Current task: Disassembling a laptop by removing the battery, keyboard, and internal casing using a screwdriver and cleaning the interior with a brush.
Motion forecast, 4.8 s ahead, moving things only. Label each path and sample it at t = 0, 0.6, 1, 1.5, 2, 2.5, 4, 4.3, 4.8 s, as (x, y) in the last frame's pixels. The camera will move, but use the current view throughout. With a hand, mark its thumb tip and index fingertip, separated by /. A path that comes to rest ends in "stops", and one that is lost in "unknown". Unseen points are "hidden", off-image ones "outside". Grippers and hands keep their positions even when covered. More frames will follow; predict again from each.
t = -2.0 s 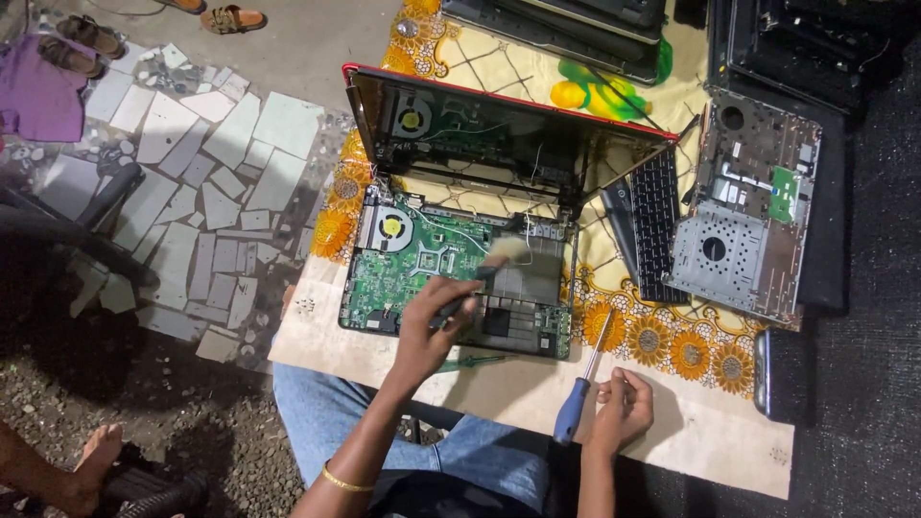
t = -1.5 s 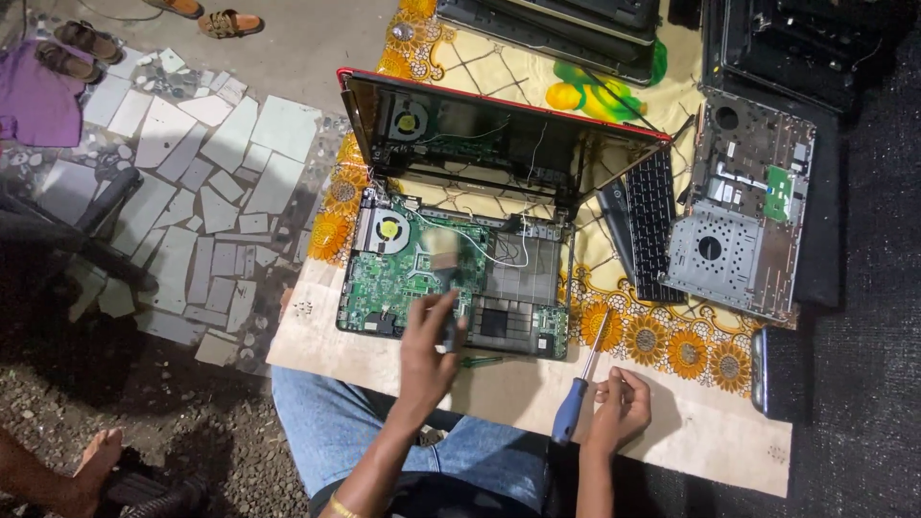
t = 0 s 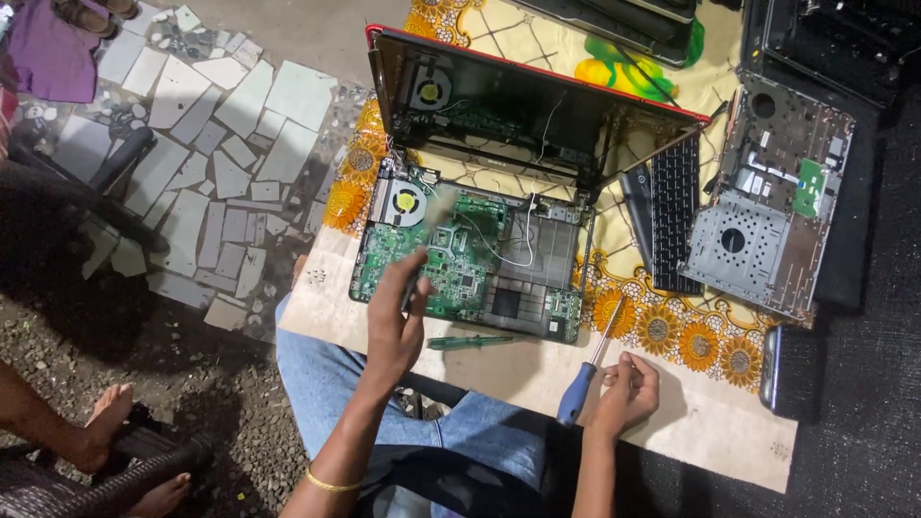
paintbrush with black handle: (424, 245) (388, 253) (353, 268) (377, 311) (447, 326) (435, 307) (621, 354) stops
left hand: (425, 284)/(426, 253) (393, 287)/(391, 265) (340, 296)/(343, 293) (364, 322)/(357, 353) (431, 357)/(428, 368) (421, 343)/(425, 333) (455, 308)/(450, 313) stops

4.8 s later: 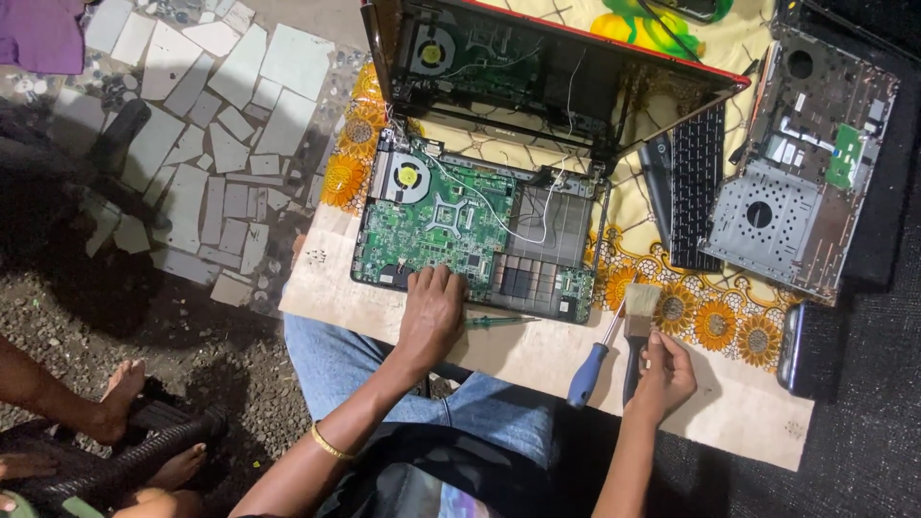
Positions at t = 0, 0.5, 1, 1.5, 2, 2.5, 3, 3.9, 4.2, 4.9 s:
small green screwdriver: (489, 321) (489, 321) (489, 321) (489, 321) (489, 321) (489, 321) (489, 321) (465, 342) (329, 276) (340, 262)
left hand: (464, 293)/(456, 297) (450, 285)/(460, 287) (461, 292)/(461, 289) (450, 288)/(452, 288) (371, 278)/(381, 270) (393, 269)/(391, 268) (395, 271)/(392, 270) (453, 353)/(450, 340) (339, 267)/(349, 266) (303, 251)/(313, 263)
right hand: (651, 336)/(660, 332) (652, 333)/(658, 330) (652, 334)/(659, 331) (652, 333)/(659, 330) (653, 334)/(660, 331) (650, 334)/(657, 331) (651, 336)/(657, 333) (668, 345)/(677, 341) (479, 295)/(485, 282) (410, 254)/(410, 254)

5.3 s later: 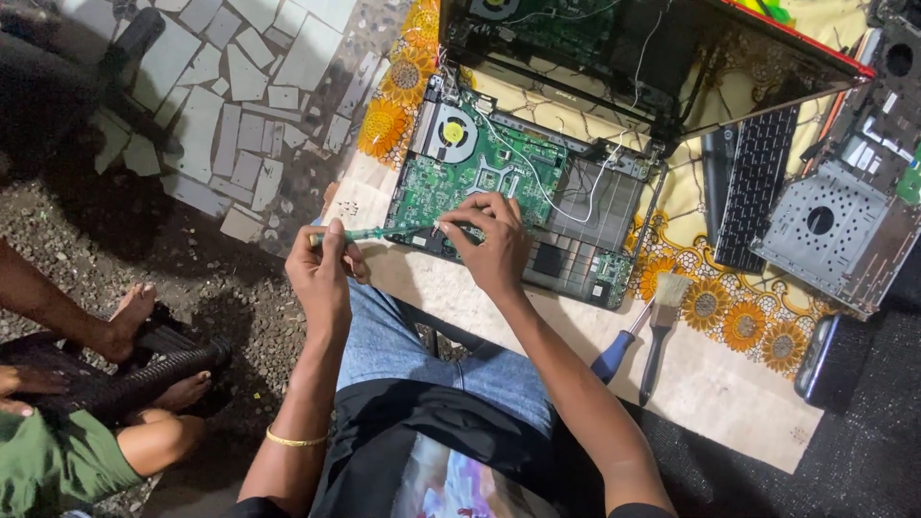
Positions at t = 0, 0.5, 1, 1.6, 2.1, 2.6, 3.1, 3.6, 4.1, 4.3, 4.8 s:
small green screwdriver: (371, 233) (371, 224) (370, 216) (375, 232) (376, 210) (368, 216) (374, 218) (372, 227) (373, 224) (376, 228) (376, 234)
left hand: (332, 220)/(343, 239) (335, 206)/(343, 231) (340, 194)/(357, 219) (358, 218)/(375, 230) (356, 187)/(372, 211) (342, 192)/(359, 219) (352, 201)/(373, 224) (345, 211)/(369, 225) (349, 208)/(369, 224) (354, 212)/(378, 226) (342, 223)/(365, 233)

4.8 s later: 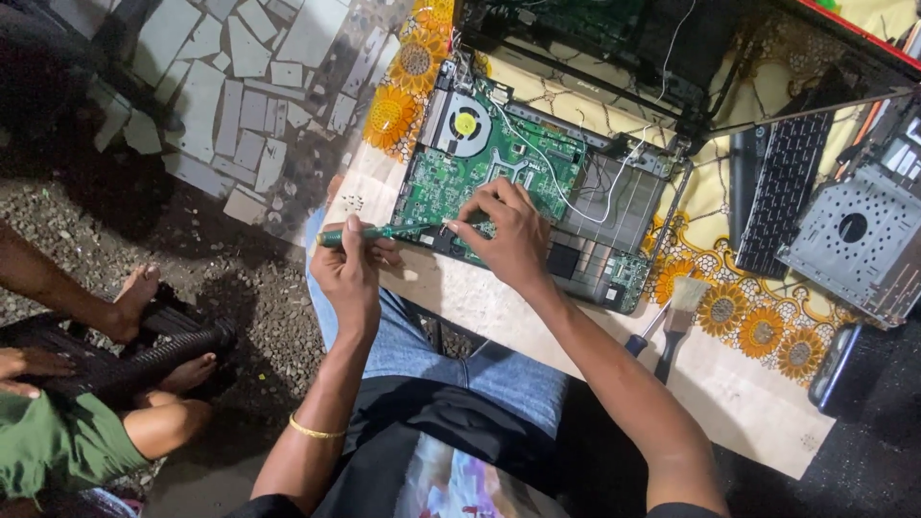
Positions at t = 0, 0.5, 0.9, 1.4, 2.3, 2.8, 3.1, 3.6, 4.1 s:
left hand: (345, 222)/(370, 231) (348, 211)/(372, 226) (350, 211)/(373, 229) (353, 217)/(378, 232) (348, 206)/(372, 224) (374, 210)/(392, 233) (334, 206)/(359, 222) (360, 203)/(382, 231) (358, 199)/(367, 226)

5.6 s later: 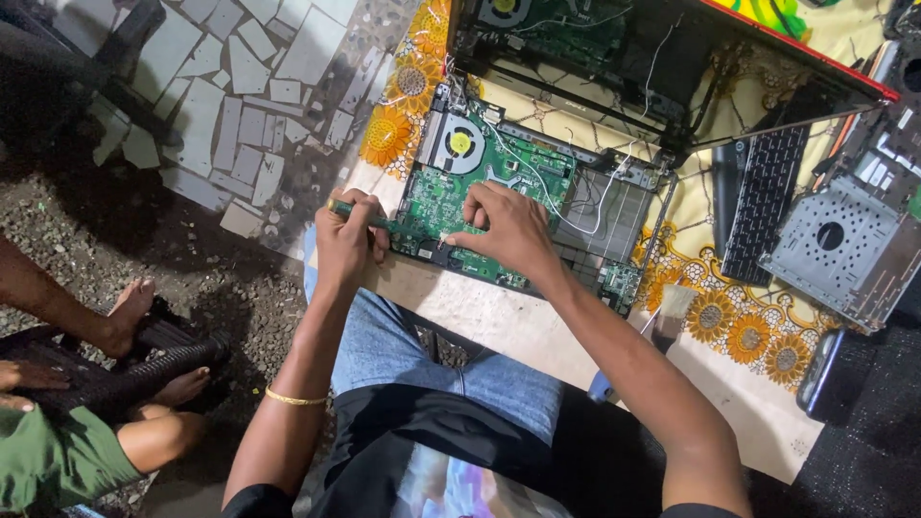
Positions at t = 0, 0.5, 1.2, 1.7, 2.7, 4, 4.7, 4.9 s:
small green screwdriver: (381, 222) (382, 231) (380, 240) (378, 244) (408, 237) (392, 191) (398, 196) (388, 188)
left hand: (374, 200)/(380, 221) (369, 211)/(377, 230) (363, 222)/(378, 238) (363, 223)/(377, 244) (428, 226)/(426, 236) (414, 187)/(411, 206) (419, 196)/(411, 215) (407, 188)/(400, 209)

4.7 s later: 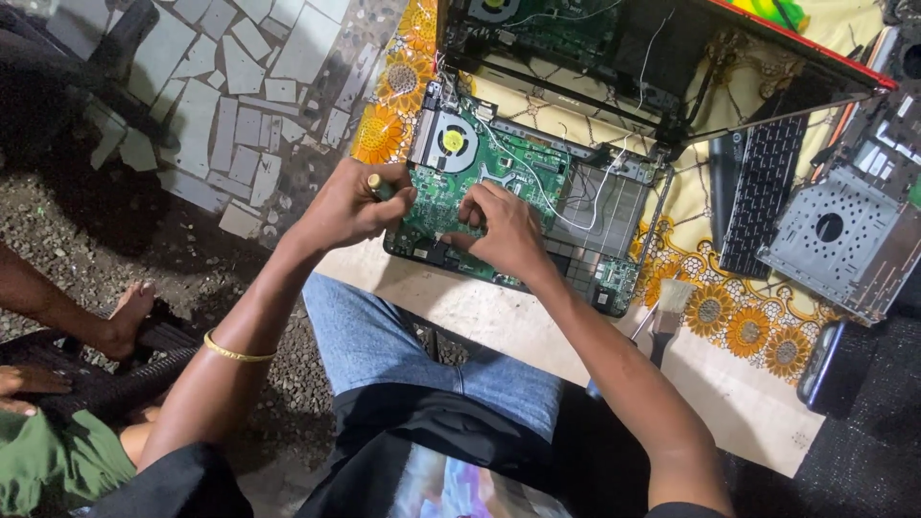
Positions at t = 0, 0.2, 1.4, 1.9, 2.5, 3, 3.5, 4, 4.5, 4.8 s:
small green screwdriver: (389, 196) (379, 188) (371, 242) (366, 232) (355, 270) (510, 347) (528, 320) stops
blue-handled screwdriver: (626, 345) (626, 345) (626, 345) (626, 345) (626, 345) (626, 345) (622, 348) (558, 362) (448, 328) (494, 300)
left hand: (412, 196)/(404, 215) (399, 187)/(393, 208) (374, 219)/(382, 243) (351, 207)/(360, 229) (352, 249)/(364, 253) (504, 352)/(510, 332) (502, 328)/(509, 312) (513, 417)/(538, 372) (433, 331)/(437, 310) (502, 319)/(494, 294)
right hand: (442, 240)/(467, 219) (443, 240)/(468, 220) (451, 259)/(448, 247) (461, 255)/(454, 243) (512, 246)/(502, 237) (529, 343)/(519, 328) (590, 371)/(631, 360) (536, 390)/(539, 355) (530, 346)/(521, 342) (551, 319)/(554, 311)

